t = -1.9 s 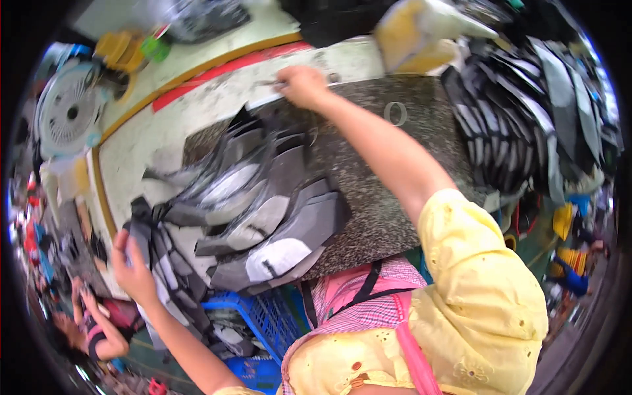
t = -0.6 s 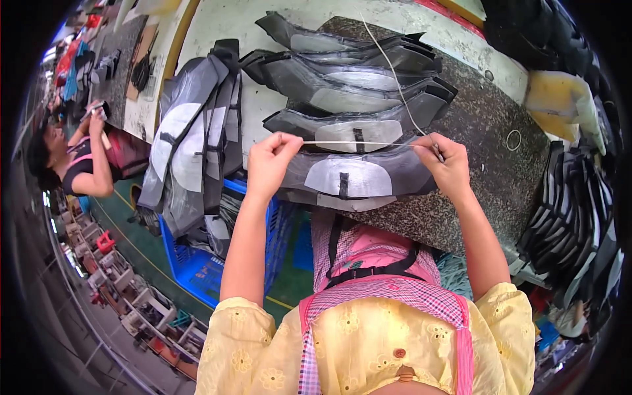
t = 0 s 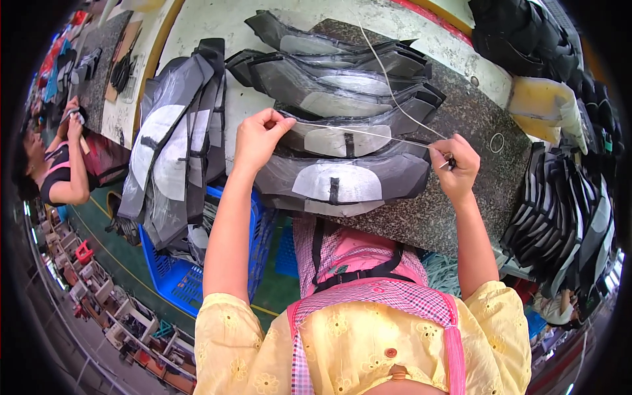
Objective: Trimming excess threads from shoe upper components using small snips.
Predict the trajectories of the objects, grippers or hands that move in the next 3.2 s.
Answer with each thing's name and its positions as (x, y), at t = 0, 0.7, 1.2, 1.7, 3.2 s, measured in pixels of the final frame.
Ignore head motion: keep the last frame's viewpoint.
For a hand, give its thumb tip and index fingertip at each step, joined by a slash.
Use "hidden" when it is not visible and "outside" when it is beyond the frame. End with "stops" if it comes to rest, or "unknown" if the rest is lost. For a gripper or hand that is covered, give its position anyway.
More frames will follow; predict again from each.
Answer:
small metal thread snips: (447, 162) (423, 115) (409, 95) (418, 113) (403, 107)
thin white string: (403, 112) (402, 73) (389, 72) (398, 73) (393, 68)
gray shoe upper with white patch: (349, 137) (349, 137) (349, 137) (349, 137) (120, 190)
gray shoe upper with white patch: (337, 182) (337, 182) (337, 182) (337, 182) (351, 200)
left hand: (292, 120)/(284, 127) (374, 141)/(384, 119) (375, 131)/(385, 108) (391, 111)/(388, 99) (69, 189)/(73, 165)
right hand: (436, 152)/(436, 148) (426, 117)/(431, 113) (416, 96)/(423, 93) (414, 123)/(427, 111) (402, 120)/(407, 98)

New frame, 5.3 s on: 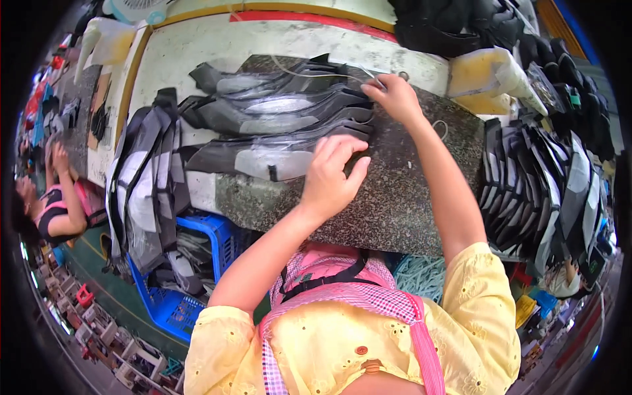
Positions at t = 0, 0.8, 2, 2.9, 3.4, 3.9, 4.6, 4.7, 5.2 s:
small metal thread snips: (374, 81) (336, 229) (357, 125) (356, 122) (323, 116) (357, 121) (344, 108) (337, 106) (331, 113)
thin white string: (331, 75) (287, 116) (340, 93) (351, 84) (338, 76) stops
left hand: (363, 159)/(357, 142) (279, 158)/(300, 144) (251, 156)/(246, 162) (321, 158)/(316, 136) (321, 150)/(323, 131) (323, 158)/(313, 131) (332, 154)/(319, 135) (333, 152)/(319, 135) (328, 171)/(324, 162)
right hand: (375, 86)/(381, 82) (337, 224)/(339, 211) (339, 133)/(343, 132) (345, 127)/(350, 119) (333, 113)/(336, 106) (358, 133)/(367, 116) (338, 125)/(350, 111) (332, 125)/(345, 110) (334, 136)/(341, 114)

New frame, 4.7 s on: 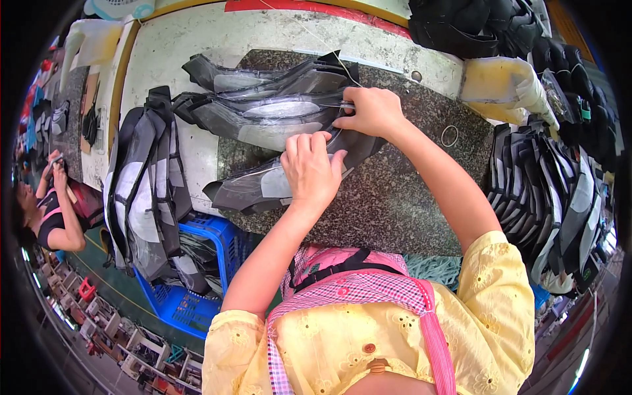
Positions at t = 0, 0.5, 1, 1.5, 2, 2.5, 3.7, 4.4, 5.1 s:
small metal thread snips: (346, 106) (338, 112) (333, 108) (353, 76) (366, 212) (366, 151) (363, 125) (374, 119) (390, 111)
thin white string: (350, 76) (349, 78) (343, 80) (332, 62) (296, 103) (334, 102) (359, 88) (364, 89) (366, 88)
gray shoe upper with white patch: (279, 180) (281, 177) (274, 182) (130, 198) (124, 208) stops
left hand: (340, 156)/(326, 139) (336, 178)/(333, 169) (338, 179)/(327, 175) (110, 184)/(100, 183) (301, 155)/(317, 141) (269, 188)/(276, 194) (326, 162)/(322, 137) (326, 151)/(326, 133) (349, 162)/(346, 139)
right hand: (340, 127)/(354, 110) (341, 137)/(349, 113) (334, 134)/(344, 111) (345, 85)/(359, 69) (360, 195)/(358, 198) (342, 169)/(344, 162) (352, 129)/(357, 124) (368, 109)/(373, 102) (391, 120)/(395, 115)

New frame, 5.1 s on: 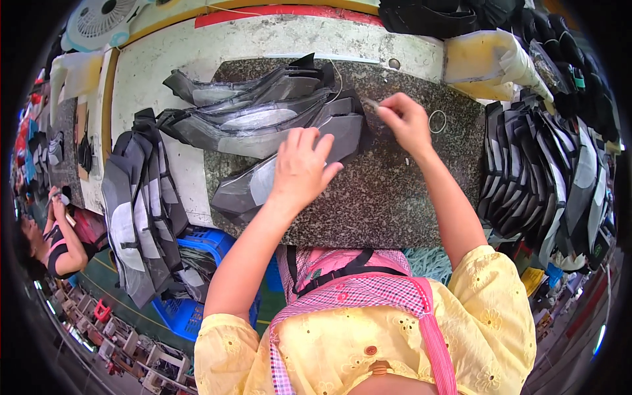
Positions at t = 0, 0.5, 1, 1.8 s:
small metal thread snips: (371, 104) (367, 111) (370, 132) (344, 144)
gray shoe upper with white patch: (271, 178) (278, 177) (279, 183) (296, 175)
left hand: (333, 161)/(326, 138) (341, 163)/(344, 136) (321, 149)/(323, 134) (330, 165)/(332, 149)
right hand: (372, 112)/(377, 107) (363, 127)/(366, 133) (355, 150)/(361, 124) (332, 169)/(333, 160)

